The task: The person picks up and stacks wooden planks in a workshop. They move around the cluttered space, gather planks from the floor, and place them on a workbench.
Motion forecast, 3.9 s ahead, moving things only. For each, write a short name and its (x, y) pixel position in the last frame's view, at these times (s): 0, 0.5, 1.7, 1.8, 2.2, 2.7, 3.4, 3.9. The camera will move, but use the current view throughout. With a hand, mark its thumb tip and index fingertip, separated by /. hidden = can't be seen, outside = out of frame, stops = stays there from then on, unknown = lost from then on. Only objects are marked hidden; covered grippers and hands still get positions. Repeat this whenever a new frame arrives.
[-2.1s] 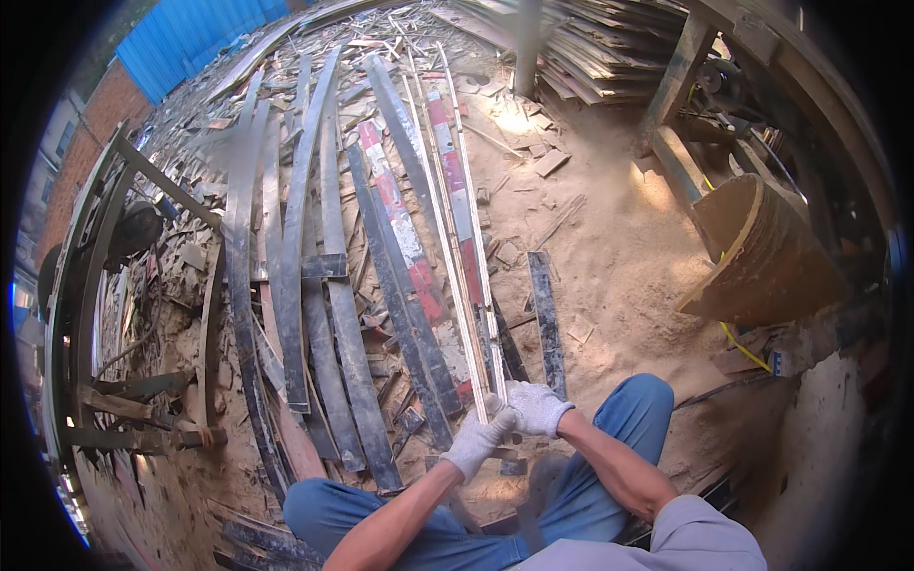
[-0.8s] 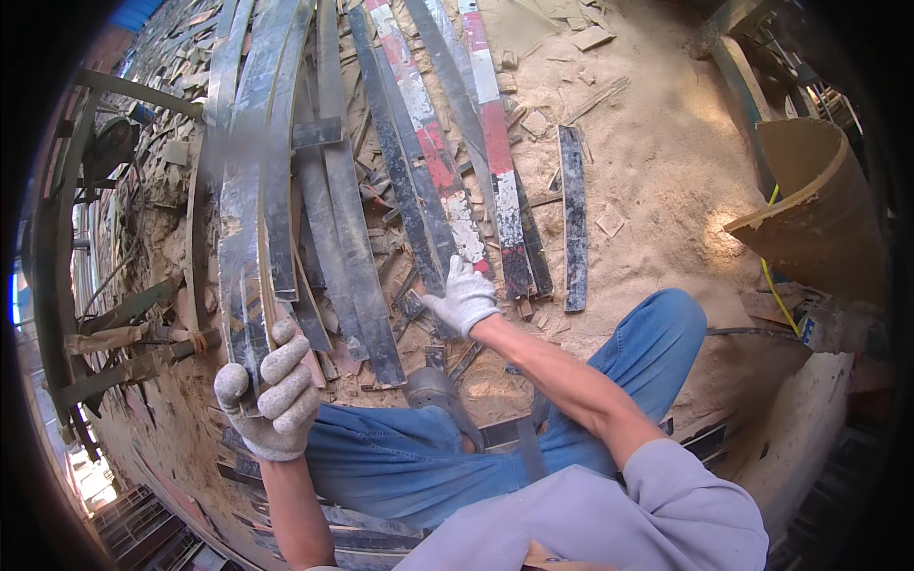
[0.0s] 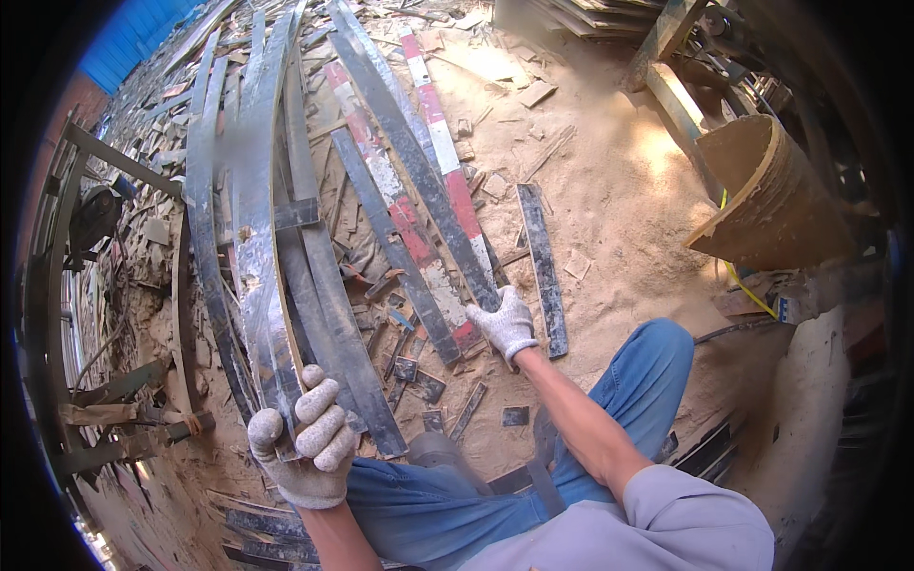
bundle of long plywood strips: (257, 186) (256, 208) (252, 173) (251, 172) (253, 168) (271, 172) (296, 196) (304, 215)
narrow dark plank: (414, 157) (463, 138) (446, 175) (439, 174) (445, 171) (431, 172) (500, 136) (528, 145)
narrow red and white striped plank: (446, 154) (446, 154) (460, 171) (453, 171) (457, 168) (446, 171) (485, 136) (512, 142)
black plank with yellow markings: (413, 147) (413, 147) (413, 147) (413, 147) (413, 147) (413, 147) (413, 147) (468, 221)
left hand: (258, 415)/(303, 372) (259, 411)/(304, 367) (273, 394)/(318, 354) (271, 393)/(317, 353) (287, 388)/(326, 350) (354, 371)/(370, 360) (345, 375)/(366, 364) (334, 367)/(365, 340)
right hand: (467, 310)/(498, 298) (493, 254)/(513, 238) (474, 257)/(471, 261) (466, 263)/(470, 258) (484, 257)/(478, 264) (464, 276)/(468, 275) (513, 242)/(537, 226) (496, 321)/(513, 304)

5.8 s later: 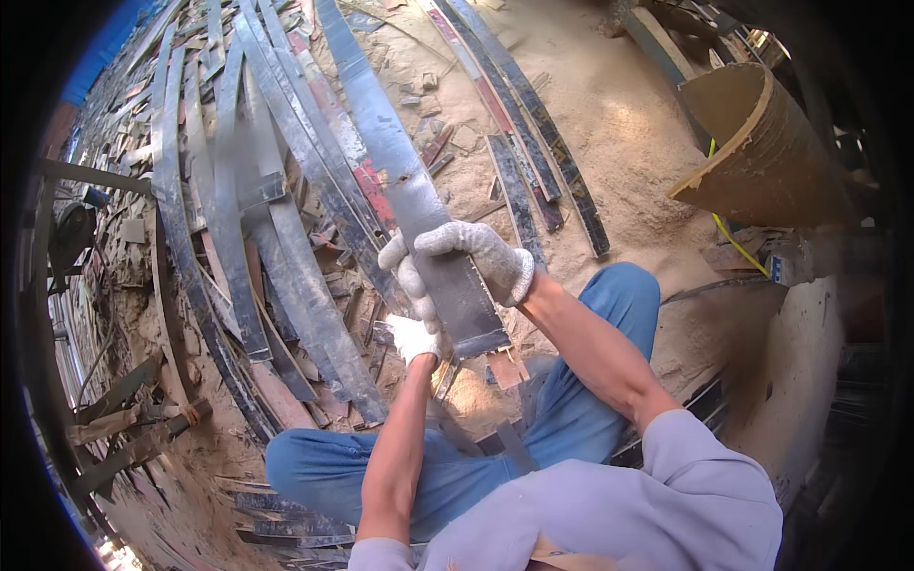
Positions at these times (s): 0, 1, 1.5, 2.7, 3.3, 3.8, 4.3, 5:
bundle of long plywood strips: (317, 171) (355, 202) stops
long smooth black plank: (386, 143) hidden hidden (70, 393) (62, 402) (61, 378) (55, 364) hidden

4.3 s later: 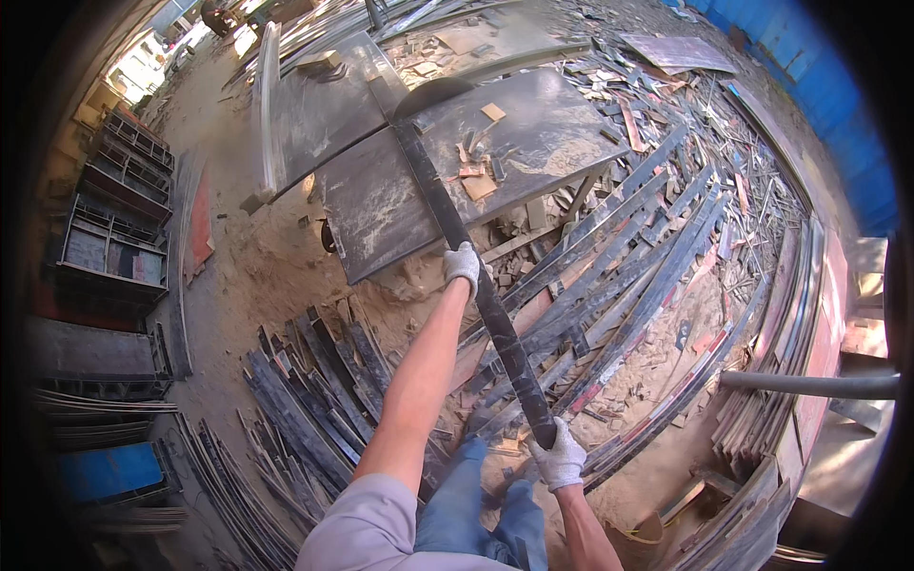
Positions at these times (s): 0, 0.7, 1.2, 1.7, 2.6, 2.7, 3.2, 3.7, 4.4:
bundle of long plywood strips: (575, 386) (575, 386) (575, 386) (575, 386) (575, 386) (575, 386) (577, 384) (626, 394) (633, 420)
long smooth black plank: (464, 257) (599, 498) (632, 429) (612, 449) (593, 410) (588, 405) (594, 402) (643, 411) (646, 442)
wide worn red and white plank: hidden (585, 386) (585, 386) (585, 386) (585, 386) (585, 386) (585, 398) (668, 399) hidden
left hand: (465, 239)/(473, 252) (461, 194)/(477, 208) (269, 397)/(270, 400) outside/(475, 556) (527, 442)/(515, 424) (532, 431)/(520, 413) (539, 437)/(541, 428) (550, 473)/(562, 472) (563, 500)/(564, 501)
right hand: (531, 440)/(555, 419) outside (698, 470)/(695, 456) (590, 462)/(577, 465) (562, 428)/(571, 433) (558, 424)/(570, 428) (556, 428)/(558, 425) (582, 471)/(584, 471) (595, 492)/(602, 494)

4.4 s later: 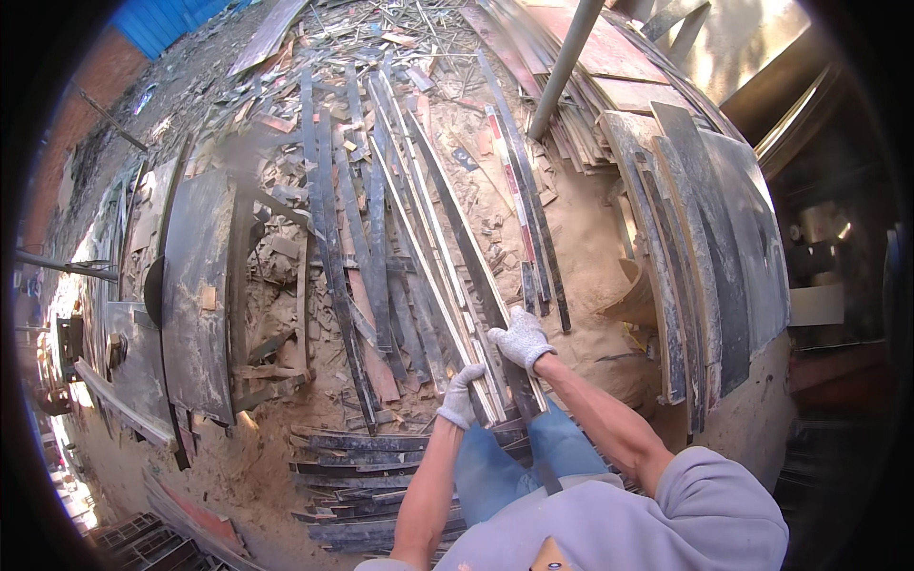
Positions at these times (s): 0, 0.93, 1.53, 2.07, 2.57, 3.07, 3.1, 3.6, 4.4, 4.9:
bundle of long plywood strips: (431, 264) (429, 257) (440, 269) (431, 362) (409, 361) (347, 347) (335, 346) (194, 389) (165, 408) (184, 409)
long smooth black plank: (471, 257) (462, 255) (474, 269) (469, 360) hidden hidden hidden hidden hidden hidden
left hand: (479, 366)/(491, 363) (479, 370)/(487, 362) (461, 383)/(484, 371) (498, 473)/(497, 463) (498, 537)/(458, 533) (406, 540)/(362, 527) (395, 538)/(352, 524) (220, 514)/(202, 499) (108, 414)/(103, 400) (115, 393)/(112, 372)
right hand: (491, 331)/(510, 322) (485, 347)/(498, 344) (480, 372)/(498, 348) (509, 414)/(487, 447) (450, 398)/(426, 421) (373, 399)/(359, 419) (362, 399)/(349, 421) (185, 409)/(181, 410) (153, 398)/(146, 388) (123, 402)/(128, 404)

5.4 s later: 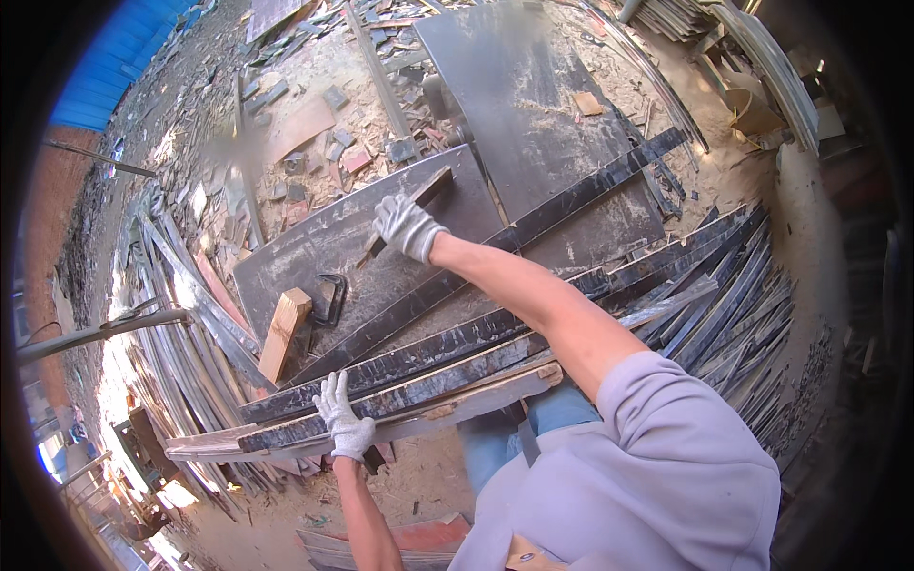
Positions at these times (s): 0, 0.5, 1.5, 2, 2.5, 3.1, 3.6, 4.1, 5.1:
bundle of long plywood strips: (478, 347) (495, 353) (529, 333) stops
short black board: (407, 214) (462, 251) (505, 193) (500, 183) (494, 168) (533, 174) (502, 197) (495, 195) (560, 153)
left hand: (364, 420)/(345, 374) (314, 420)/(311, 401) (476, 229)/(455, 192) (469, 217)/(458, 187) (462, 197)/(452, 174) (516, 206)/(482, 181) (478, 222)/(461, 202) (472, 219)/(462, 190) (331, 82)/(275, 92)
right hand: (389, 227)/(390, 222) (435, 263)/(437, 259) (548, 197)/(533, 171) (539, 185)/(526, 163) (530, 168)/(523, 147) (536, 177)/(523, 177) (536, 202)/(521, 171) (531, 197)/(521, 168) (556, 162)/(545, 174)

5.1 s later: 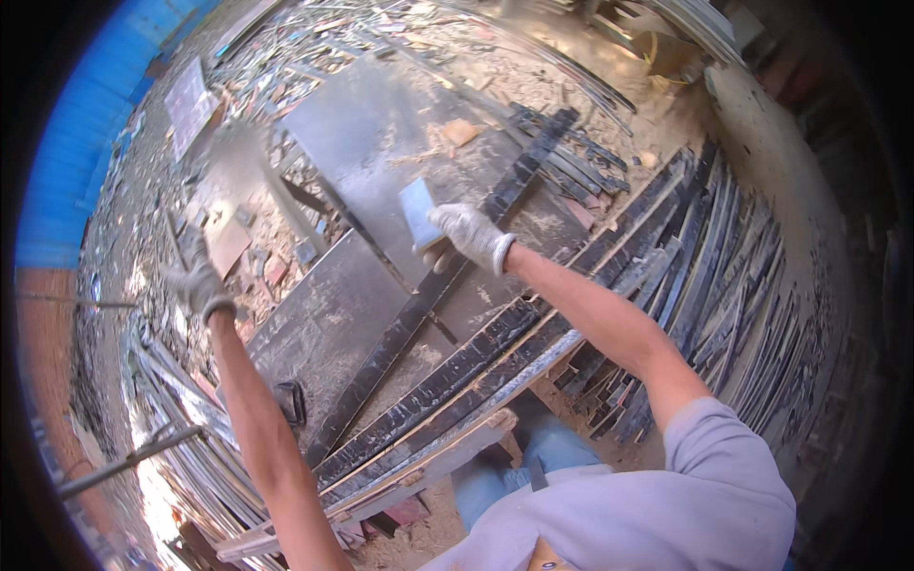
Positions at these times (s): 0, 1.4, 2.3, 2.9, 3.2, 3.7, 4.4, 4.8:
long blue-grey plank: hidden (477, 125) (477, 125) (477, 125) (496, 115) (497, 107) (601, 65) (599, 47)
left hand: (212, 235)/(179, 255) (642, 373)/(638, 349) (566, 170)/(542, 179) (555, 173)/(551, 183) (571, 155)/(557, 174) (573, 141)/(573, 143) (700, 119)/(708, 117) (711, 123)/(710, 135)
right hand: (423, 224)/(423, 237) (738, 361)/(733, 361) (763, 283)/(761, 288) (751, 248)/(749, 255) (750, 243)/(746, 250) (748, 286)/(746, 296) (678, 102)/(674, 117) (687, 104)/(684, 109)

